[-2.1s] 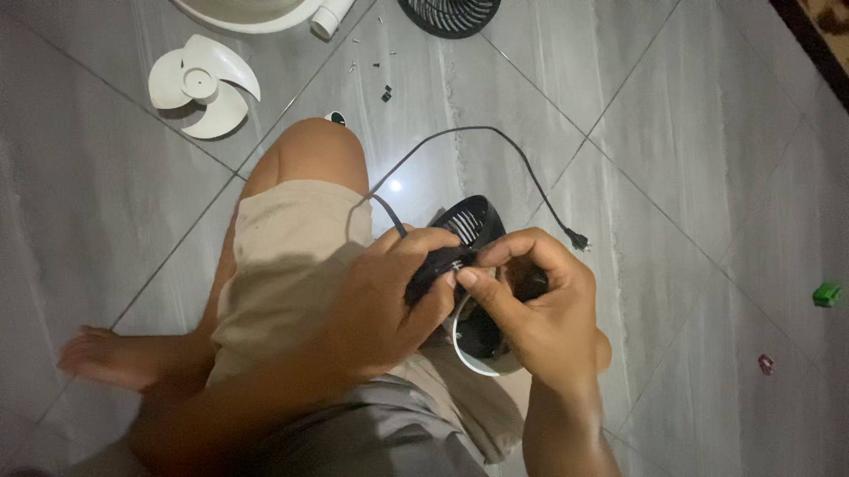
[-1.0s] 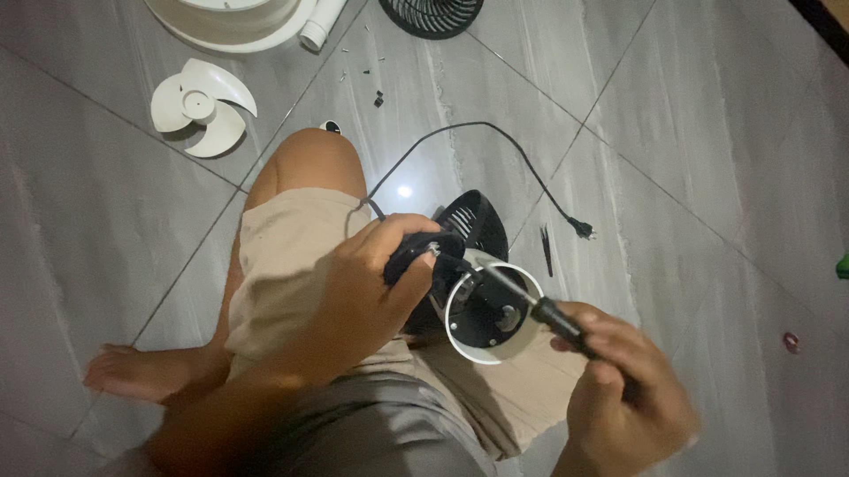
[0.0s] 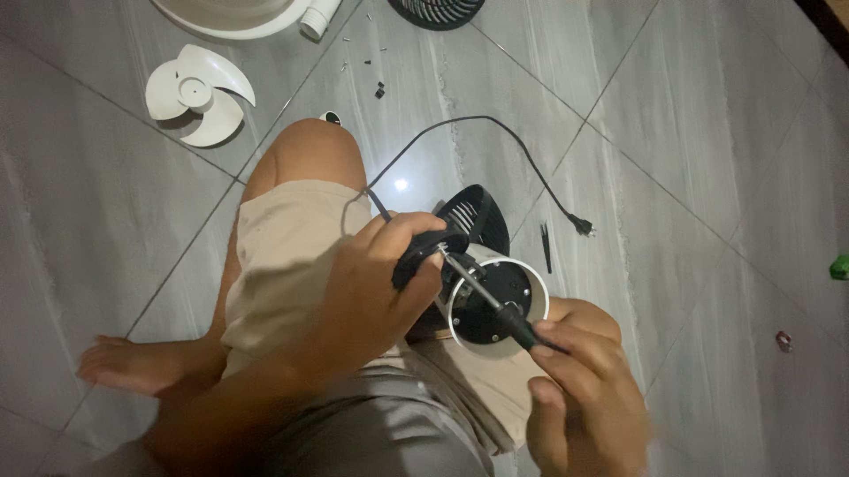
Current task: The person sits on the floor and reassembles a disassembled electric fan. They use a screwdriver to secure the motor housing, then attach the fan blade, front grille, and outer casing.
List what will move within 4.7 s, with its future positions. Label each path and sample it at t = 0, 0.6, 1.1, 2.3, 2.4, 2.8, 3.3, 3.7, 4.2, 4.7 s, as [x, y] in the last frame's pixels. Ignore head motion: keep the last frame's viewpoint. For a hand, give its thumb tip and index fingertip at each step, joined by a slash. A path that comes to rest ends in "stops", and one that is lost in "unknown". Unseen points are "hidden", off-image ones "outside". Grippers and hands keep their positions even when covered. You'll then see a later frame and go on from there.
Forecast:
black-handled screwdriver: [512, 319] [512, 326] [508, 331] [505, 329] [507, 330] [504, 331] [502, 326] [500, 323] [502, 328] [580, 299]
fan motor housing with black rear grille: [491, 291] [487, 288] [493, 286] [498, 276] stops
round black cover plate: [424, 254] [423, 259] [431, 261] [438, 260] [439, 263] [438, 262] [434, 262] [435, 262] [442, 266] [433, 257]
left hand: [431, 257]/[434, 228] [431, 259]/[431, 228] [441, 263]/[440, 227] [450, 275]/[440, 227] [450, 279]/[440, 235] [447, 275]/[441, 233] [443, 275]/[435, 233] [444, 275]/[434, 235] [450, 289]/[440, 233] [442, 259]/[432, 223]
right hand: [528, 366]/[538, 352] [544, 347]/[538, 327] [518, 369]/[551, 347] [512, 348]/[525, 345] [511, 349]/[534, 345] [495, 351]/[535, 328] [501, 351]/[531, 343] [504, 335]/[515, 336] [503, 338]/[505, 332] [564, 304]/[586, 293]

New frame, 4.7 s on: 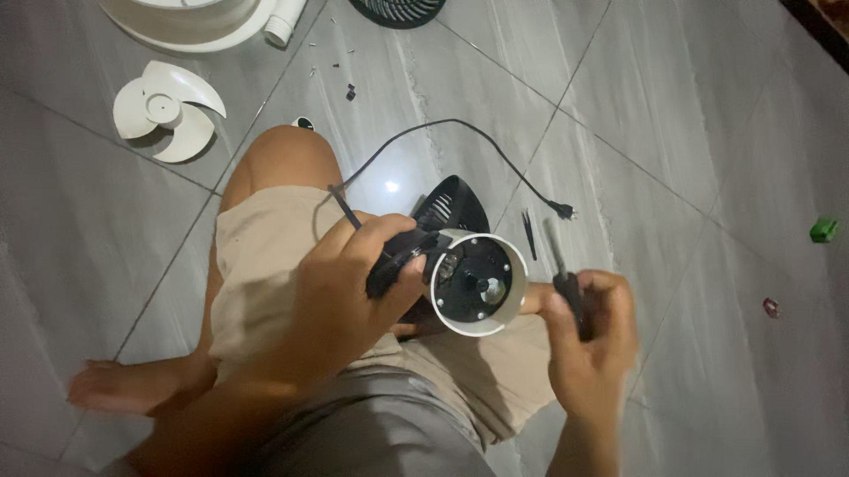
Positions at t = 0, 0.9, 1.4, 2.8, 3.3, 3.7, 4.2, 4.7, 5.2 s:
black-handled screwdriver: [566, 285] [540, 264] [537, 261] [539, 274] [529, 294] [525, 255] [537, 242] [587, 307] [577, 317]
fan motor housing with black rear grille: [472, 272] [477, 273] [476, 273] [470, 277] [458, 292] [459, 265] [487, 259] [496, 278] [497, 279]
round black cover plate: [398, 260] [407, 246] [395, 260] [398, 236] stops
small black plastic link: [350, 94] [350, 94] [350, 94] [350, 94] [376, 91] [405, 86] [507, 248] [502, 265] [503, 273]
left hand: [420, 259]/[408, 224] [383, 232]/[396, 197] [367, 214]/[387, 210] [359, 95]/[352, 73] [355, 91]/[358, 90] [406, 97]/[411, 76] [495, 254]/[516, 235] [502, 286]/[513, 255] [503, 285]/[510, 263]
right hand: [551, 292]/[572, 278] [509, 279]/[530, 267] [510, 276]/[526, 264] [530, 289]/[532, 277] [522, 300]/[525, 292] [516, 268]/[518, 258] [528, 251]/[524, 246] [587, 324]/[585, 296] [584, 340]/[585, 312]

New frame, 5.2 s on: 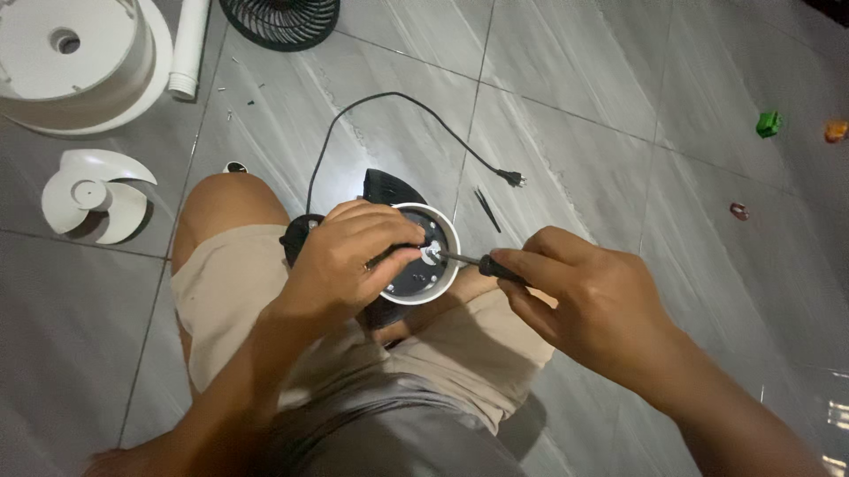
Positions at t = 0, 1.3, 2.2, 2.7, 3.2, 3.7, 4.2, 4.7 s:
black-handled screwdriver: [492, 266] [477, 257] [474, 254] [460, 248] [453, 244] [494, 239] [458, 260] [447, 263]
right hand: [505, 286]/[497, 259] [537, 270]/[520, 268] [545, 261]/[532, 257] [530, 263]/[498, 254] [530, 256]/[487, 241] [536, 257]/[527, 237] [452, 265]/[447, 247] [444, 269]/[436, 247]

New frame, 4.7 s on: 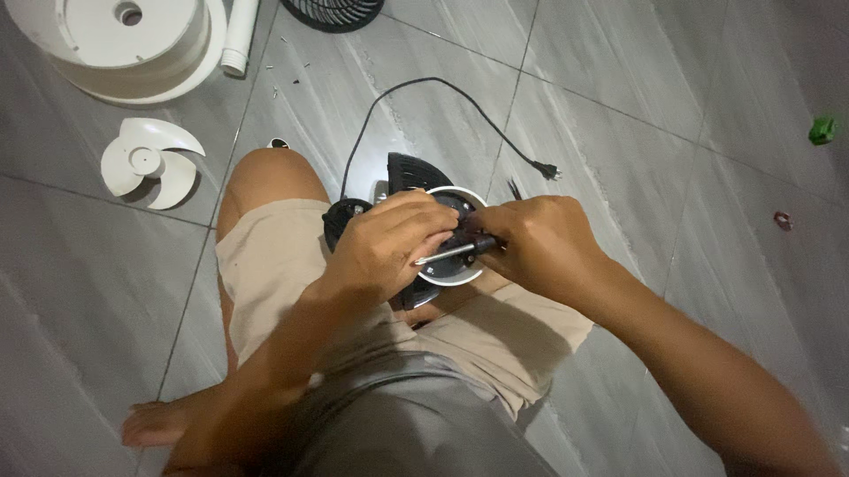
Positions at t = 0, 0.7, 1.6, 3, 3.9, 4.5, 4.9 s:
black-handled screwdriver: [480, 245] [476, 244] [479, 235] [470, 243] [466, 247] [510, 228] [528, 237]
left hand: [454, 236]/[452, 218] [450, 236]/[451, 214] [437, 241]/[448, 215] [442, 237]/[447, 215] [443, 233]/[448, 213] [435, 230]/[444, 213] [443, 233]/[442, 208]
right hand: [477, 252]/[471, 229] [487, 245]/[483, 234] [481, 251]/[485, 233] [487, 242]/[483, 233] [482, 251]/[475, 231] [510, 233]/[498, 209] [486, 245]/[487, 235]

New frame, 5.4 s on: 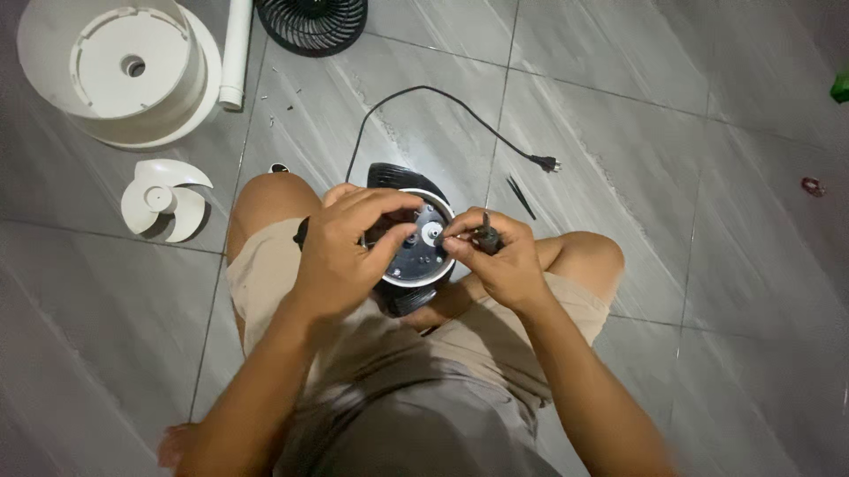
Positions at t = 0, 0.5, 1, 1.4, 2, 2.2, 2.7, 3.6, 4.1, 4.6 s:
fan motor housing with black rear grille: [413, 238] [407, 243] [404, 242] [401, 241] [399, 235] stops
small black plastic link: [413, 217] [420, 226] [427, 237] [423, 238] [427, 243] stops
left hand: [413, 229]/[416, 203] [420, 234]/[419, 212] [418, 239]/[425, 226] [421, 244]/[426, 223] [424, 244]/[426, 230] [424, 244]/[424, 233] [422, 245]/[421, 236] stops

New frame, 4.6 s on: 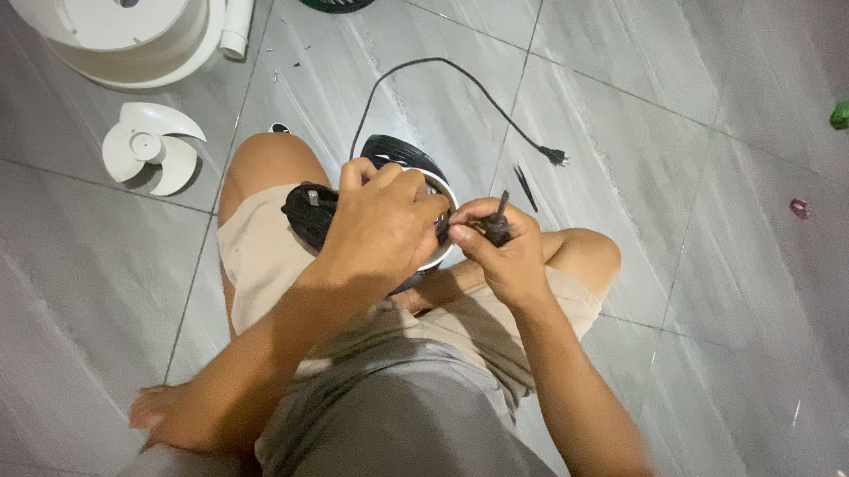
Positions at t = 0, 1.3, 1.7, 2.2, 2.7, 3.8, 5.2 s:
black-handled screwdriver: [496, 225] [507, 221] [504, 221] [499, 223] [493, 224] [504, 227] [536, 226]
fan motor housing with black rear grille: [411, 215] [421, 216] [418, 215] [417, 216] [415, 214] [440, 218] [455, 224]
small black plastic link: [442, 229] [431, 228] [427, 225] [428, 229] [436, 225] hidden [471, 225]
left hand: [433, 224]/[441, 212] [435, 238]/[435, 214] [432, 232]/[429, 216] [436, 233]/[444, 206] [435, 228]/[438, 218] [455, 228]/[471, 218] [456, 268]/[467, 199]
right hand: [455, 233]/[458, 224] [465, 225]/[472, 215] [463, 224]/[469, 216] [459, 226]/[465, 220] [453, 228]/[460, 217] [477, 221]/[488, 209] [517, 233]/[507, 209]

